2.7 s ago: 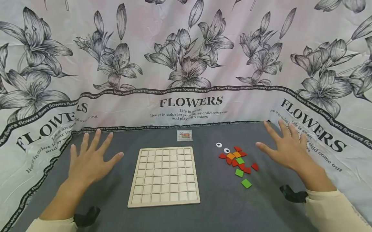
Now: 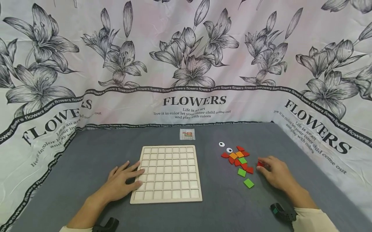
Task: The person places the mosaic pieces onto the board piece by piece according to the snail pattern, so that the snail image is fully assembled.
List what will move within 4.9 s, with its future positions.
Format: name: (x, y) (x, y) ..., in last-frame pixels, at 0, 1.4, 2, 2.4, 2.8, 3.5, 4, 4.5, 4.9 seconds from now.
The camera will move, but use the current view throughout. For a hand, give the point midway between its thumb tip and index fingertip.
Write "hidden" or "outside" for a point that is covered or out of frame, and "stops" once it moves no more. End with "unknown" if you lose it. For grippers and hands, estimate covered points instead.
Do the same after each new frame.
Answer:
red quarter-circle tile: (261, 164) (215, 147) (194, 148) (185, 152) (184, 157) (183, 161) stops
right hand: (258, 163) (215, 148) (194, 148) (185, 152) (185, 157) (183, 160) (188, 152) (202, 143) (226, 142)

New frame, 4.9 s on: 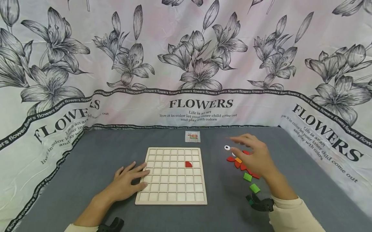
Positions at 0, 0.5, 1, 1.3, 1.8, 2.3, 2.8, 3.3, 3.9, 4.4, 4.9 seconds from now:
red quarter-circle tile: (256, 175) (256, 175) (256, 175) (256, 175) (257, 172) (258, 172) (257, 171) (258, 171) (260, 169) (260, 169) (253, 159)
right hand: (233, 145) (254, 153) (255, 165) (254, 171) (254, 171) (254, 172) (256, 169) (257, 170) (257, 169) (256, 169) (251, 161)

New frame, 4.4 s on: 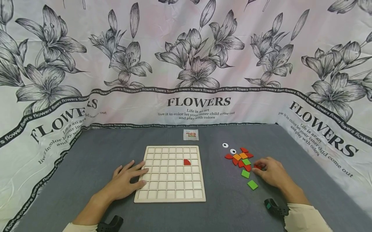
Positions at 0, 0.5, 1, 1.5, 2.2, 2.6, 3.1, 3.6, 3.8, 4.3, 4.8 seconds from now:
red quarter-circle tile: (257, 166) (251, 156) (235, 151) (212, 148) (191, 153) (188, 160) (187, 167) stops
right hand: (254, 166) (249, 158) (235, 153) (211, 150) (190, 155) (188, 161) (187, 168) (188, 168) (188, 168) (194, 158) (220, 146)

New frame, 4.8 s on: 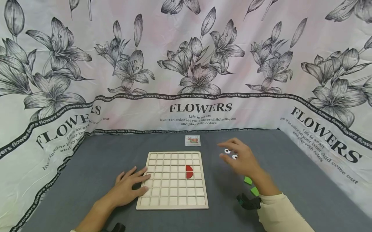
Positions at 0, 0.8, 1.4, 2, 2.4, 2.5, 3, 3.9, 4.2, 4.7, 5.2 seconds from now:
orange square tile: (246, 161) (246, 161) (246, 161) (246, 160) (245, 156) (244, 155) (241, 150) (216, 147) (204, 148) (188, 149) (183, 158)
right hand: (222, 151) (247, 153) (249, 159) (248, 160) (247, 157) (246, 156) (242, 152) (219, 148) (207, 149) (191, 150) (186, 158)

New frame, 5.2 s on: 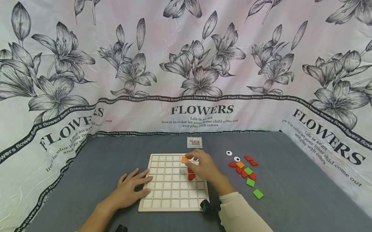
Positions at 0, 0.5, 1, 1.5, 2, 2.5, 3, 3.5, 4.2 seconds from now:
orange square tile: (185, 160) (185, 167) (183, 170) stops
right hand: (188, 159) (187, 166) (186, 168) (187, 164) (199, 154) (220, 150) (238, 152) (241, 160) (239, 163)

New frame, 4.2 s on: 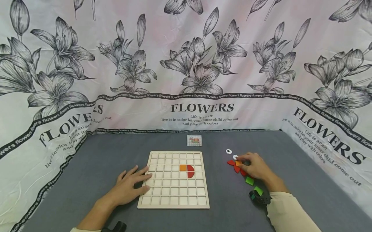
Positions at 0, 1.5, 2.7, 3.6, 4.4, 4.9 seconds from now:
orange square tile: (239, 163) (236, 153) (196, 156) (184, 167) (182, 174) (182, 174)
right hand: (239, 162) (238, 155) (198, 157) (186, 167) (185, 173) (186, 172)

